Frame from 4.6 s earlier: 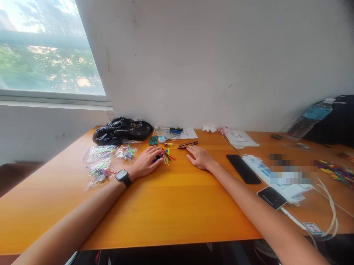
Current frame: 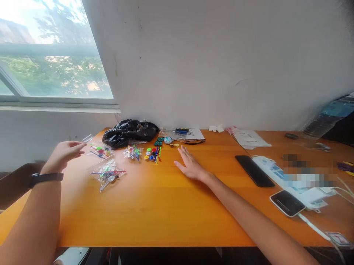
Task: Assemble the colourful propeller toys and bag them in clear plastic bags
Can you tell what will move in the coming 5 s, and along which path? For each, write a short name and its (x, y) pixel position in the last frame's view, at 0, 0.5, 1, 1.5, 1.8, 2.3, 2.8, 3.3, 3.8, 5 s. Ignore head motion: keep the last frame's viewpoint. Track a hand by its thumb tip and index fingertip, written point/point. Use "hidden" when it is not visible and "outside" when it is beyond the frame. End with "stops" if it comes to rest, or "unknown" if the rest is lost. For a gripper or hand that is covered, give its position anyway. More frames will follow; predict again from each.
clear plastic toy bag: (99, 149) (144, 140) (190, 151) (192, 155) (189, 149) (185, 131) (164, 129) (165, 132) stops
white toy stick: hidden hidden hidden hidden hidden (181, 157) (183, 159) (185, 161) (189, 153) (178, 159)
left hand: (90, 141)/(86, 145) (138, 123)/(136, 133) (175, 152)/(172, 154) (178, 166)/(178, 156) (185, 171)/(178, 150) (186, 175)/(180, 153) (185, 174)/(182, 155) (181, 169)/(179, 159) (180, 169)/(180, 160) (179, 160)/(180, 159)
right hand: (174, 162)/(177, 148) (179, 160)/(176, 153) (199, 147)/(197, 151) (201, 144)/(200, 152) (195, 137)/(193, 143) (195, 123)/(193, 123) (169, 135)/(168, 132) (188, 161)/(185, 158) (190, 154)/(190, 155) (178, 159)/(180, 158)

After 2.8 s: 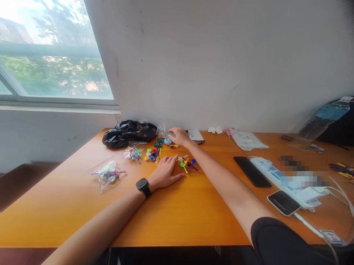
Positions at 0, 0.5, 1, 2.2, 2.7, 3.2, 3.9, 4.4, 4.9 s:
white toy stick: (182, 160) (184, 161) (188, 154) (180, 160) (180, 161) (176, 161) (178, 156) stops
green toy stick: (184, 166) hidden hidden hidden hidden hidden (185, 165) (186, 157) (181, 160)
left hand: (184, 174)/(181, 156) (180, 170)/(178, 160) (179, 170)/(179, 160) (179, 161)/(179, 160) (177, 169)/(175, 169) (166, 159)/(169, 160) (171, 161)/(173, 160) (174, 160)/(175, 155) (180, 165)/(180, 162)
right hand: (168, 136)/(168, 133) (187, 162)/(184, 159) (189, 155)/(189, 156) (177, 160)/(180, 158) (178, 163)/(178, 163) (178, 165)/(175, 164) (188, 160)/(185, 161) (189, 159)/(190, 159) (180, 164)/(181, 161)

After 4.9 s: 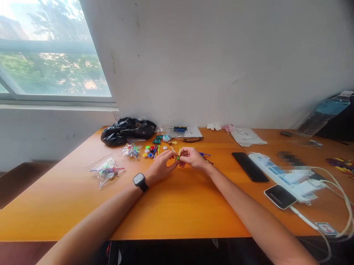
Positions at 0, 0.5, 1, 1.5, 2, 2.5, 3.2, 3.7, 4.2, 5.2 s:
green toy stick: (179, 156) (183, 149) (176, 151) stops
blue toy stick: (205, 155) (205, 155) (205, 155) (200, 154) (197, 141) (177, 159) (178, 157) (179, 158) (180, 159) (176, 149)
left hand: (178, 162)/(179, 159) (174, 162)/(173, 164) (169, 160)/(169, 161) (170, 160)/(170, 158) (175, 157)/(176, 152) (177, 162)/(177, 160) (177, 166)/(176, 164) (176, 167)/(176, 166) (177, 167)/(177, 166) (165, 157)/(167, 159)
right hand: (178, 160)/(180, 158) (184, 155)/(185, 158) (180, 160)/(178, 160) (200, 149)/(198, 149) (197, 142)/(197, 142) (176, 161)/(178, 157) (173, 163)/(175, 157) (172, 164)/(175, 161) (170, 164)/(176, 160) (178, 160)/(174, 157)

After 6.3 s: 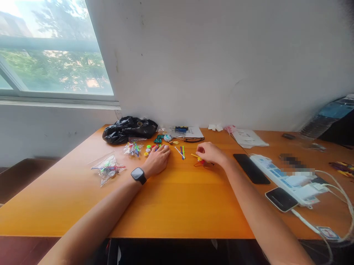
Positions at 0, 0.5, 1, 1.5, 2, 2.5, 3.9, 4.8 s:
yellow toy stick: (199, 158) (196, 154) (185, 152) (179, 153) (189, 146) (187, 153) stops
red toy stick: (199, 163) (199, 163) (199, 163) (199, 163) (199, 163) (197, 165) (179, 147) (185, 136)
left hand: (166, 156)/(170, 158) (182, 168)/(186, 168) (183, 163)/(185, 153) (179, 163)/(178, 165) (175, 160)/(176, 161) (175, 161)/(174, 162) (178, 154)/(183, 149) (179, 142)/(179, 140)
right hand: (198, 153)/(198, 155) (200, 156)/(200, 156) (184, 157)/(186, 153) (181, 160)/(182, 159) (189, 149)/(186, 145) (198, 161)/(196, 160) (181, 150)/(179, 149) (180, 138)/(184, 139)

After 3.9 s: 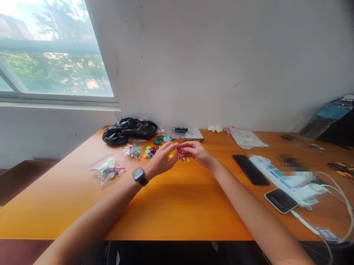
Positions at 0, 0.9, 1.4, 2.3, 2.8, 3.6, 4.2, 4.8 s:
red toy stick: (179, 148) (185, 137) (188, 153) (188, 153) (188, 153) (187, 154) hidden hidden
black toy stick: (205, 162) (205, 162) (205, 162) (183, 134) (184, 141) (187, 152) (177, 154) (168, 155)
left hand: (178, 155)/(183, 150) (179, 143)/(179, 141) (172, 150)/(173, 149) (185, 138)/(182, 133) (178, 145)/(176, 143) (177, 153)/(177, 151) (171, 151)/(172, 150) (153, 141)/(153, 140)
right hand: (181, 151)/(178, 150) (180, 139)/(184, 140) (188, 152)/(194, 149) (182, 134)/(183, 132) (183, 143)/(181, 144) (185, 149)/(186, 150) (178, 157)/(176, 153) (169, 155)/(169, 154)

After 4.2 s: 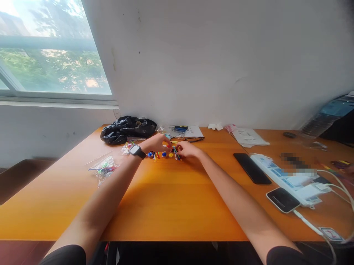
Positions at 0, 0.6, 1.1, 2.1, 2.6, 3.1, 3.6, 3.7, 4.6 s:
clear plastic toy bag: (127, 148) (127, 148) (138, 144) (181, 130) (192, 144) (198, 141) (160, 123) (162, 127) hidden
black toy stick: (176, 153) (167, 154) stops
left hand: (171, 150)/(171, 149) (152, 140)/(152, 139) unknown
right hand: (177, 156)/(176, 152) (168, 155)/(169, 153) (172, 148)/(171, 146) (190, 120)/(188, 115) (202, 143)/(205, 149) (203, 154)/(200, 152) (193, 152)/(192, 149) (193, 154)/(193, 151) (205, 148)/(204, 146)

